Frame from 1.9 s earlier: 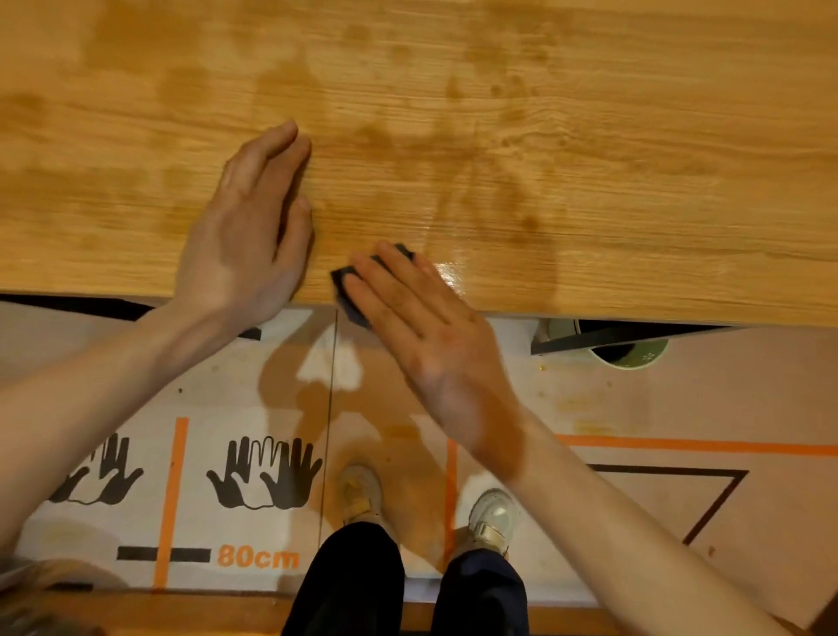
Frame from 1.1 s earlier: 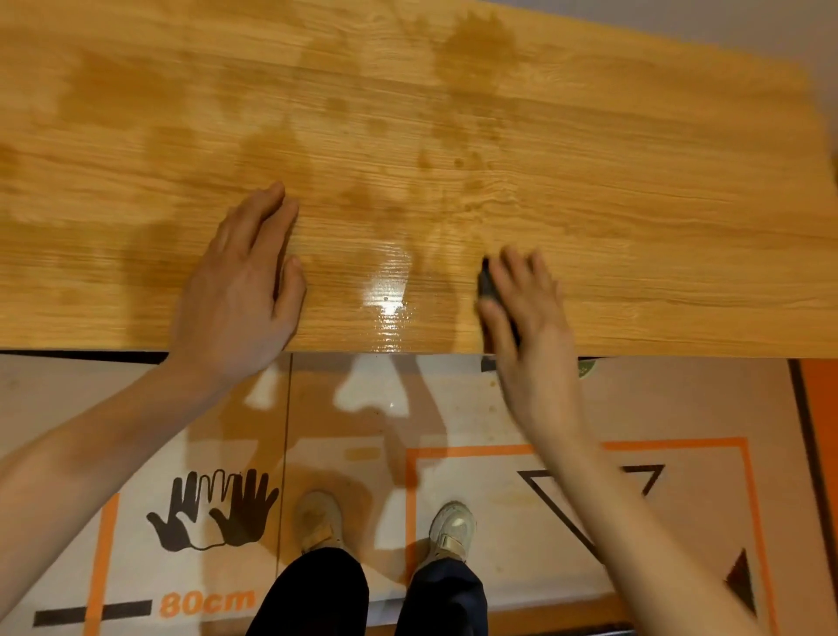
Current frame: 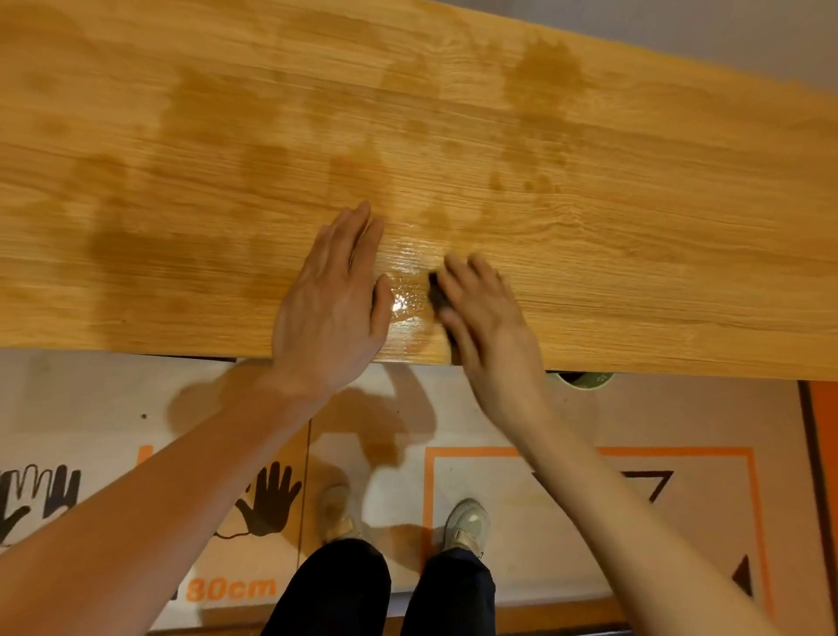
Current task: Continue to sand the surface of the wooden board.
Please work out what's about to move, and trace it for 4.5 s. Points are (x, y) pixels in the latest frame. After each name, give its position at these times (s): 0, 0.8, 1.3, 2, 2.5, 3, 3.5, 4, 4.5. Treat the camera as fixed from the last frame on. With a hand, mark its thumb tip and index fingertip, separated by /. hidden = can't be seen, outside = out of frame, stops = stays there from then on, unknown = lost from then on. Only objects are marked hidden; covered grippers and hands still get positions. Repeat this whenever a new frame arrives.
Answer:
black sanding sponge: (457, 306) (561, 284) (558, 246) (601, 221) (526, 243) (555, 230) (527, 204) (466, 178) (433, 150)
left hand: (382, 268)/(367, 214) (379, 270)/(366, 218) (378, 275)/(368, 224) (383, 265)/(370, 221) (341, 116)/(333, 76) (340, 119)/(338, 79) (339, 120)/(338, 77) (341, 115)/(339, 76) (346, 115)/(340, 74)
right hand: (447, 306)/(441, 266) (549, 282)/(551, 248) (545, 251)/(539, 217) (596, 224)/(596, 191) (515, 255)/(512, 213) (547, 235)/(547, 200) (515, 206)/(517, 172) (456, 182)/(451, 151) (420, 154)/(415, 123)

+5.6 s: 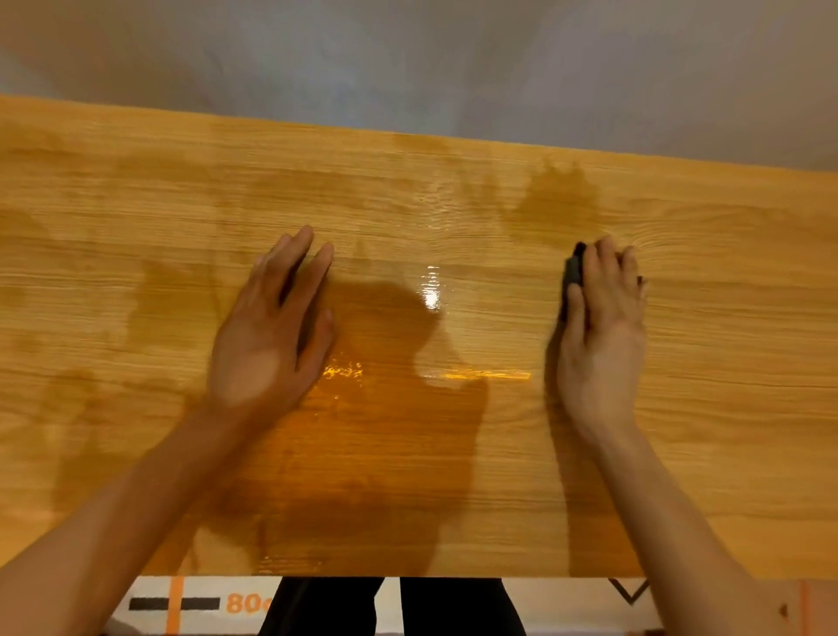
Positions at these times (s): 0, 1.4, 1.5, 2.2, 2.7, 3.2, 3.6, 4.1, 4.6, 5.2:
black sanding sponge: (597, 278) (602, 179) (565, 250) (593, 152) (532, 151) (415, 148) (453, 165) (444, 233) (518, 138) (508, 138)
left hand: (326, 305)/(320, 248) (335, 217)/(336, 165) (335, 217)/(336, 166) (337, 212)/(331, 161) stops
right hand: (583, 287)/(595, 248) (588, 186)/(590, 145) (552, 263)/(549, 220) (584, 162)/(597, 115) (518, 154)/(524, 119) (396, 155)/(392, 115) (438, 187)/(440, 135) (428, 244)/(435, 192) (489, 137)/(506, 145) (513, 105)/(514, 137)

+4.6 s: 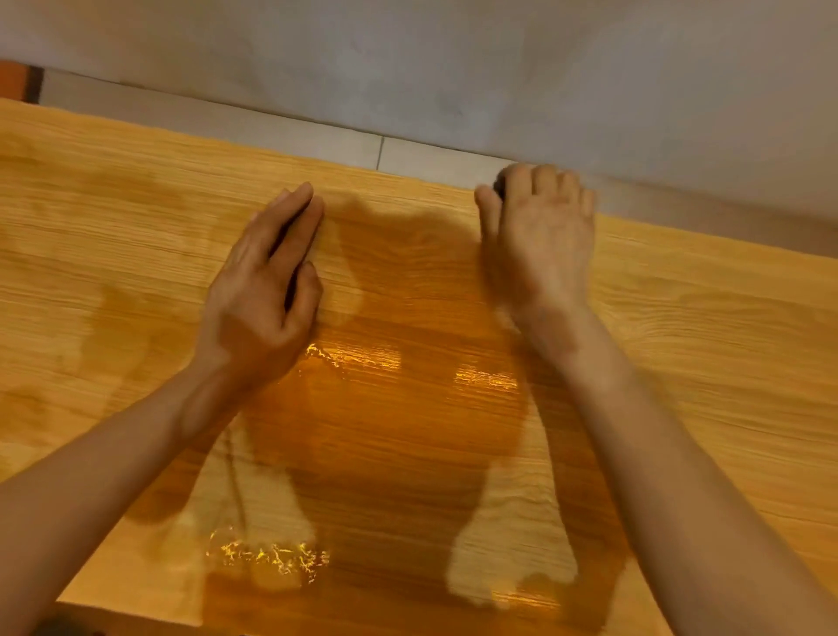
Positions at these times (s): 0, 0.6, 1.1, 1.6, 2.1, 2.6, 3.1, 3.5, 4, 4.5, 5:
black sanding sponge: (524, 190) (511, 191) (501, 191) (465, 181) (431, 172) (321, 253) (268, 243) (212, 287) (176, 248) (393, 275) (314, 321)
left hand: (306, 260)/(307, 202) (306, 257)/(309, 200) (266, 267)/(268, 202) (112, 241)/(98, 178) (115, 238)/(102, 174) (122, 240)/(101, 173) (121, 239)/(101, 169) (119, 238)/(101, 169) (120, 238)/(101, 167) (121, 239)/(102, 170) (114, 239)/(98, 176)
right hand: (490, 187)/(512, 193) (521, 156)/(522, 186) (493, 152)/(503, 207) (161, 98)/(166, 115) (421, 145)/(435, 178) (309, 273)/(315, 218) (251, 263)/(255, 206) (197, 314)/(195, 254) (160, 267)/(157, 213) (374, 295)/(400, 244) (307, 356)/(290, 298)

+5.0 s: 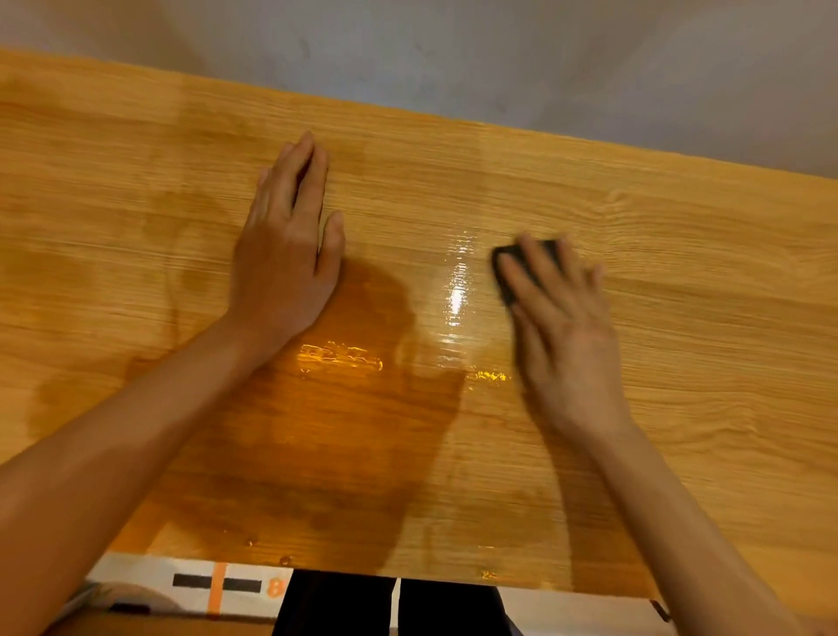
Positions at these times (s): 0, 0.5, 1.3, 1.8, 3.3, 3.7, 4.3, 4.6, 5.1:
black sanding sponge: (529, 274) (438, 284) (624, 352) (525, 459) (338, 452) (506, 415) (543, 455) (408, 443) (354, 472)
left hand: (329, 208)/(311, 148) (297, 329)/(276, 265) (293, 324)/(270, 266) (286, 319)/(266, 263) (262, 422)/(249, 356) (263, 426)/(248, 352) (261, 418)/(247, 351) stops
right hand: (517, 310)/(506, 254) (440, 315)/(423, 262) (610, 374)/(610, 322) (516, 484)/(508, 431) (318, 471)/(317, 421) (494, 430)/(520, 381) (522, 475)/(563, 424) (402, 466)/(402, 410) (333, 494)/(344, 435)

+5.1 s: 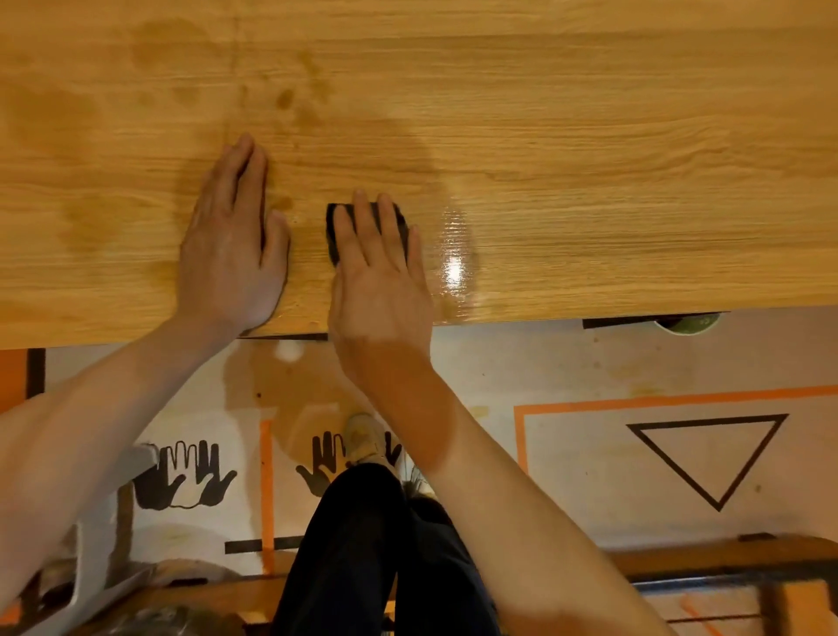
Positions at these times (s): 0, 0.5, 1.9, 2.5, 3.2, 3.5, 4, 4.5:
black sanding sponge: (364, 236) (423, 257) (384, 312) (331, 313) (394, 311) (131, 315) (314, 261) (259, 264)
left hand: (275, 198)/(250, 144) (281, 197)/(251, 144) (263, 199)/(248, 143) (81, 238)/(76, 186) (84, 238)/(78, 187) (74, 238)/(76, 188) (60, 224)/(43, 168) (45, 214)/(34, 158)
right hand: (349, 258)/(349, 199) (408, 280)/(410, 222) (402, 337)/(374, 291) (346, 331)/(312, 299) (396, 336)/(377, 289) (145, 338)/(116, 299) (299, 276)/(305, 225) (244, 276)/(245, 226)

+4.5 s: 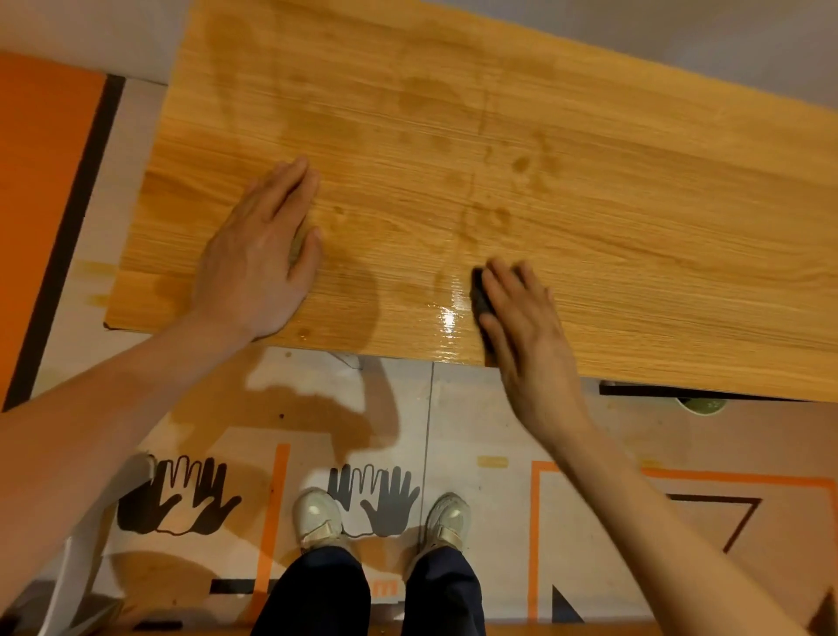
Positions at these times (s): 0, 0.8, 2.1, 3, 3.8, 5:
black sanding sponge: (500, 303) (406, 311) (497, 215) (526, 245) (494, 137) (443, 157)
left hand: (318, 223)/(304, 169) (317, 224)/(307, 168) (317, 225)/(308, 170) (314, 228)/(309, 174) (312, 103)/(310, 61) (309, 104)/(311, 59)
right hand: (489, 312)/(487, 267) (385, 322)/(391, 274) (479, 223)/(482, 188) (515, 259)/(509, 218) (481, 145)/(478, 116) (432, 177)/(431, 134)

